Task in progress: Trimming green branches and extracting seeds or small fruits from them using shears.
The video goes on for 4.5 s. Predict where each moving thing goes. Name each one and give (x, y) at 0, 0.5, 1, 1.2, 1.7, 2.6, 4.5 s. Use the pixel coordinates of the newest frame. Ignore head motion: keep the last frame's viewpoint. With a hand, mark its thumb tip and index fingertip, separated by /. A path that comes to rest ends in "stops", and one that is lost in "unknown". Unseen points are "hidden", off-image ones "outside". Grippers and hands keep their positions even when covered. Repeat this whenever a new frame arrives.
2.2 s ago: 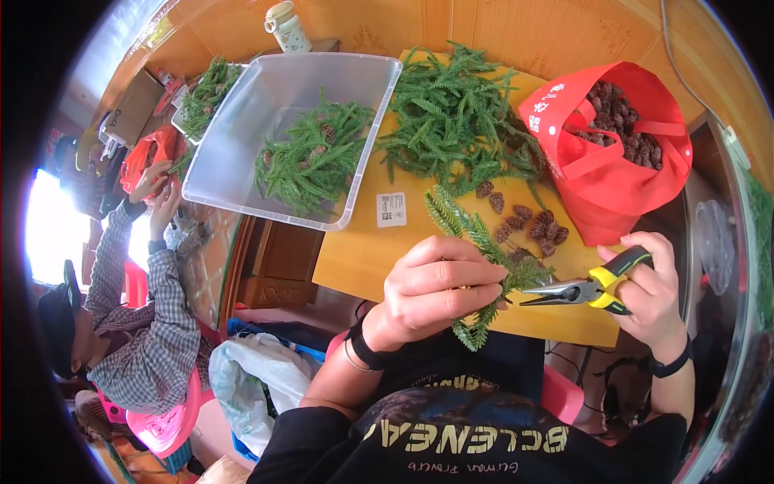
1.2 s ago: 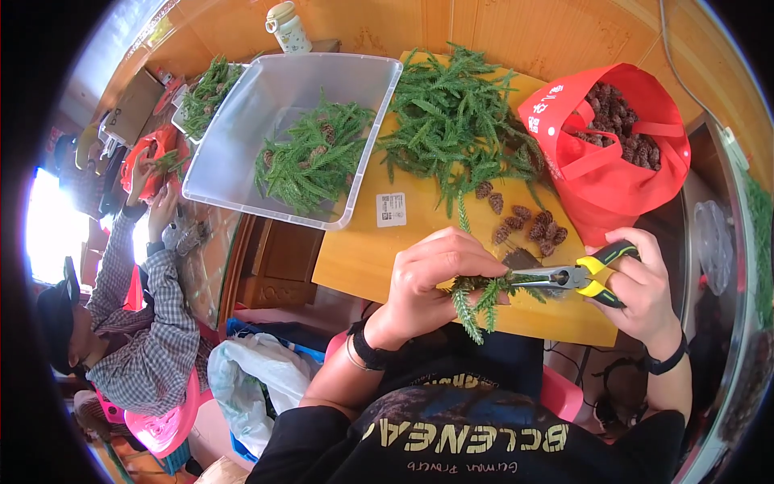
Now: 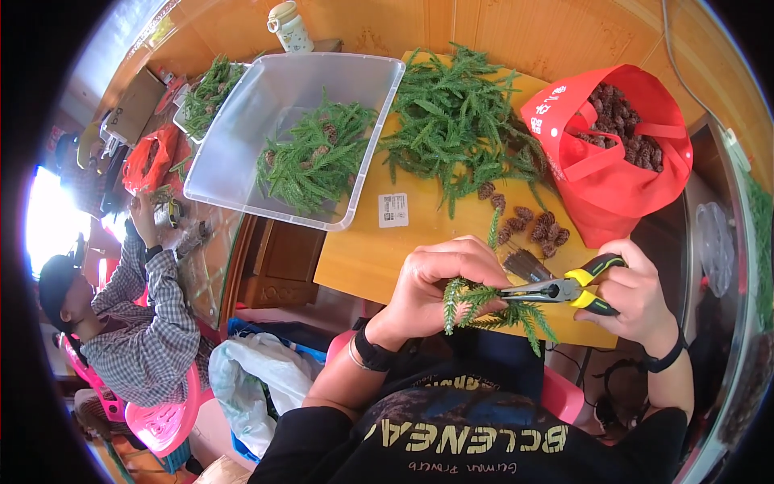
yellow and black needle-nose pliers: (568, 289) (570, 291) (565, 285) (565, 288) (616, 264) (590, 276) hidden
green fir sprig with pine cone: (493, 302) (497, 303) (502, 295) (499, 295) (352, 143) hidden hidden
left hand: (503, 311)/(503, 291) (505, 307)/(505, 289) (505, 295)/(503, 277) (505, 293)/(502, 276) (349, 149)/(330, 128) outside (474, 250)/(480, 234)
right hand: (574, 321)/(598, 291) (588, 306)/(607, 295) (572, 334)/(585, 303) (571, 333)/(583, 303) (621, 305)/(619, 293) (591, 311)/(603, 299) (523, 260)/(519, 232)

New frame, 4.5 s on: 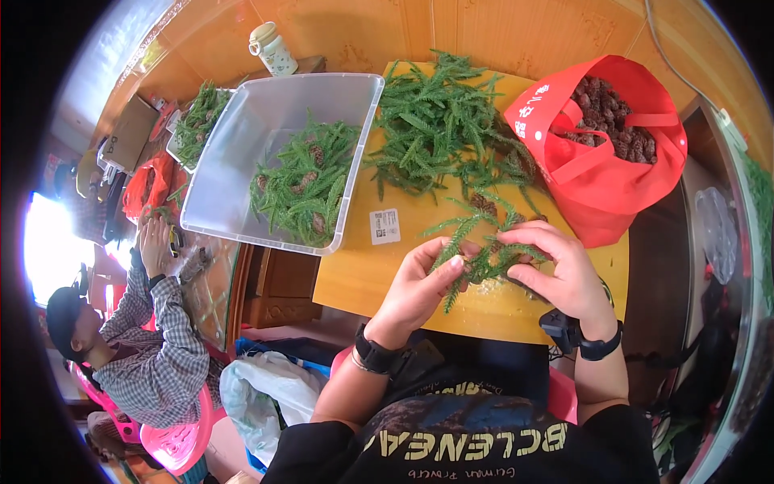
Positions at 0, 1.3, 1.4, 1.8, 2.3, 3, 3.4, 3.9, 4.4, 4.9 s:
yellow and black needle-nose pliers: hidden (586, 271) (586, 272) (596, 287) (532, 283) (519, 287) (512, 283) (584, 256) (594, 270) (602, 275)
green fir sprig: (484, 252) (482, 244) (482, 246) (495, 263) (509, 264) (517, 263) (502, 279) (492, 271) (425, 224) (415, 233)
left hand: (462, 264)/(469, 246) (457, 257)/(470, 247) (457, 256)/(471, 244) (460, 268)/(466, 258) (487, 287)/(486, 277) (485, 297)/(492, 285) (481, 294)/(487, 281) (468, 281)/(474, 271) (435, 251)/(427, 237) (486, 252)/(488, 237)
right hand: (513, 271)/(507, 242) (588, 305)/(601, 289) (589, 305)/(601, 291) (599, 313)/(607, 309) (533, 319)/(551, 313) (531, 314)/(538, 304) (528, 308)/(535, 301) (579, 284)/(594, 288) (592, 301)/(603, 290) (546, 264)/(552, 262)

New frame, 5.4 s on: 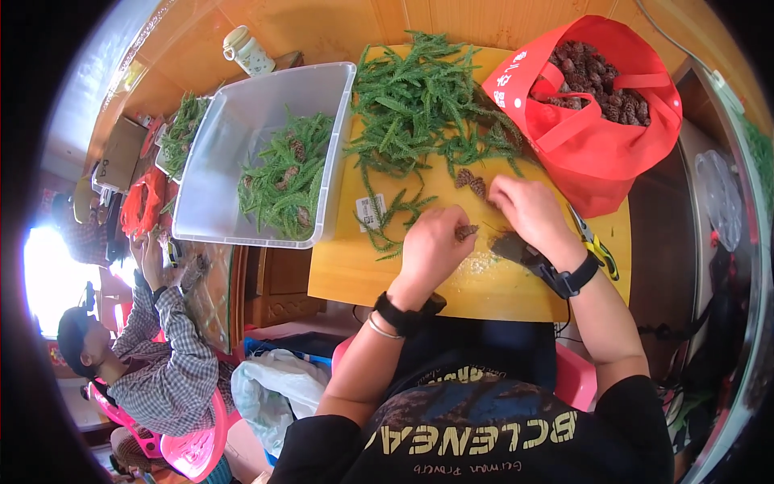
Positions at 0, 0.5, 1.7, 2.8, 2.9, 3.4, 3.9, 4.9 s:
small brown pine cone: (464, 231) (460, 216) (479, 232) (477, 253) (476, 255) (472, 254) (475, 249) (483, 274)
thin brown wire: hidden (491, 228) (496, 240) (494, 250) (494, 251) (484, 245) (469, 234) (493, 277)
left hand: (466, 234)/(462, 219) (452, 222)/(447, 206) (479, 247)/(468, 218) (454, 241)/(473, 235) (456, 240)/(474, 239) (469, 246)/(478, 241) (472, 243)/(486, 227) (483, 271)/(491, 269)
right hand: (499, 199)/(499, 196) (531, 229)/(541, 228) (505, 240)/(505, 231) (510, 252)/(508, 241) (512, 252)/(509, 241) (515, 257)/(503, 250) (517, 256)/(502, 246) (507, 272)/(481, 243)

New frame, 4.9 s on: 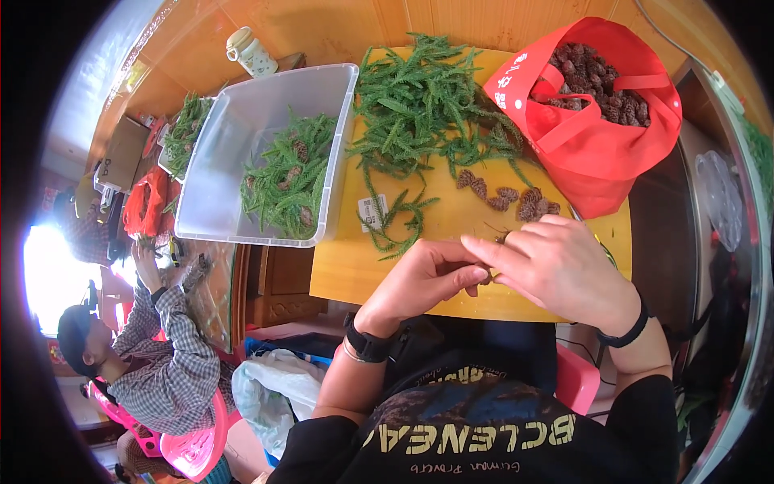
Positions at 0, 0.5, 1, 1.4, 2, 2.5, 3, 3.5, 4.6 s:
yellow and black needle-nose pliers: (610, 258) (610, 258) (610, 258) (610, 258) (610, 258) (610, 258) (592, 250) (577, 269) (547, 275)
small brown pine cone: (484, 273) (485, 265) (471, 252) (478, 255) (479, 272) (480, 252) (478, 246) (483, 248) (488, 253)
thin brown wire: (493, 277) (492, 259) (496, 240) (492, 243) (490, 264) (489, 247) (487, 230) (488, 232) (496, 235)
left hand: (484, 271)/(491, 269) (484, 262)/(490, 259) (467, 250)/(478, 234) (468, 257)/(467, 243) (477, 278)/(466, 255) (484, 263)/(476, 238) (462, 239)/(471, 228) (464, 241)/(476, 227) (476, 247)/(479, 239)
right hand: (508, 272)/(482, 243) (515, 264)/(510, 247) (514, 253)/(523, 233) (497, 253)/(505, 244) (492, 275)/(497, 263) (536, 258)/(549, 215) (600, 278)/(607, 266) (584, 305)/(605, 297) (551, 303)/(570, 301)

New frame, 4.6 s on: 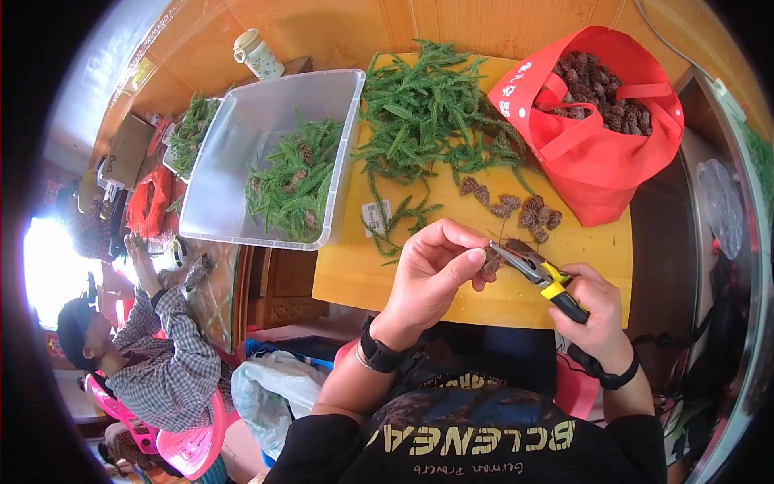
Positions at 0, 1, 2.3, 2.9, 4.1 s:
yellow and black needle-nose pliers: (547, 282) (538, 276) (595, 264) stops
green fir sprig: (395, 220) (395, 220) (395, 220) (395, 220) (472, 255)
small brown pine cone: (489, 260) (486, 243) (479, 242) (520, 264) (512, 274)
thin brown wire: (497, 242) (503, 231) (490, 225) (533, 253) hidden
left hand: (477, 254)/(480, 246) (489, 254)/(477, 235) (478, 258)/(463, 243) (468, 273)/(453, 249) (432, 254)/(435, 215)
right hand: (551, 310)/(570, 308) (545, 310)/(553, 307) (596, 301)/(606, 290) (512, 271)/(502, 246) (507, 281)/(496, 262)

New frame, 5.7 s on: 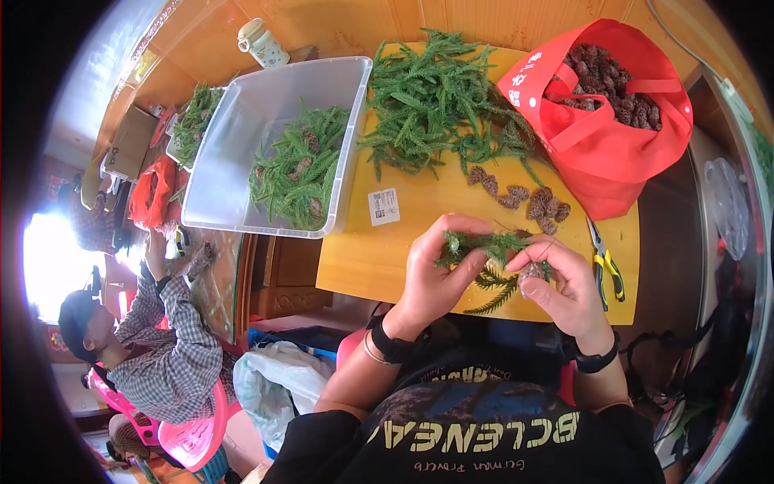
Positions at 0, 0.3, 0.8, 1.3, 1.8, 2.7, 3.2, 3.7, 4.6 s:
green fir sprig: (490, 254) (489, 252) (491, 249) (499, 257) (503, 255) (503, 250) (501, 258) (498, 263) (503, 284)
small brown pine cone: (533, 275) (528, 275) (518, 288) (516, 273) (518, 269) (507, 258) hidden hidden hidden
thin brown wire: (538, 255) (528, 251) (512, 245) (496, 239) (497, 235) (490, 233) (487, 232) (487, 239) hidden
left hand: (484, 250)/(480, 232) (476, 237)/(471, 227) (471, 250)/(462, 239) (492, 268)/(480, 257) (498, 269)/(489, 255) (499, 262)/(493, 249) (505, 275)/(488, 253) (500, 282)/(488, 264) (493, 303)/(499, 291)
right hand: (519, 285)/(517, 268) (515, 288)/(514, 265) (507, 306)/(514, 273) (503, 285)/(527, 261) (503, 277)/(530, 257) (506, 269)/(522, 256) (509, 270)/(520, 259) (515, 279)/(524, 269) (515, 304)/(514, 275)

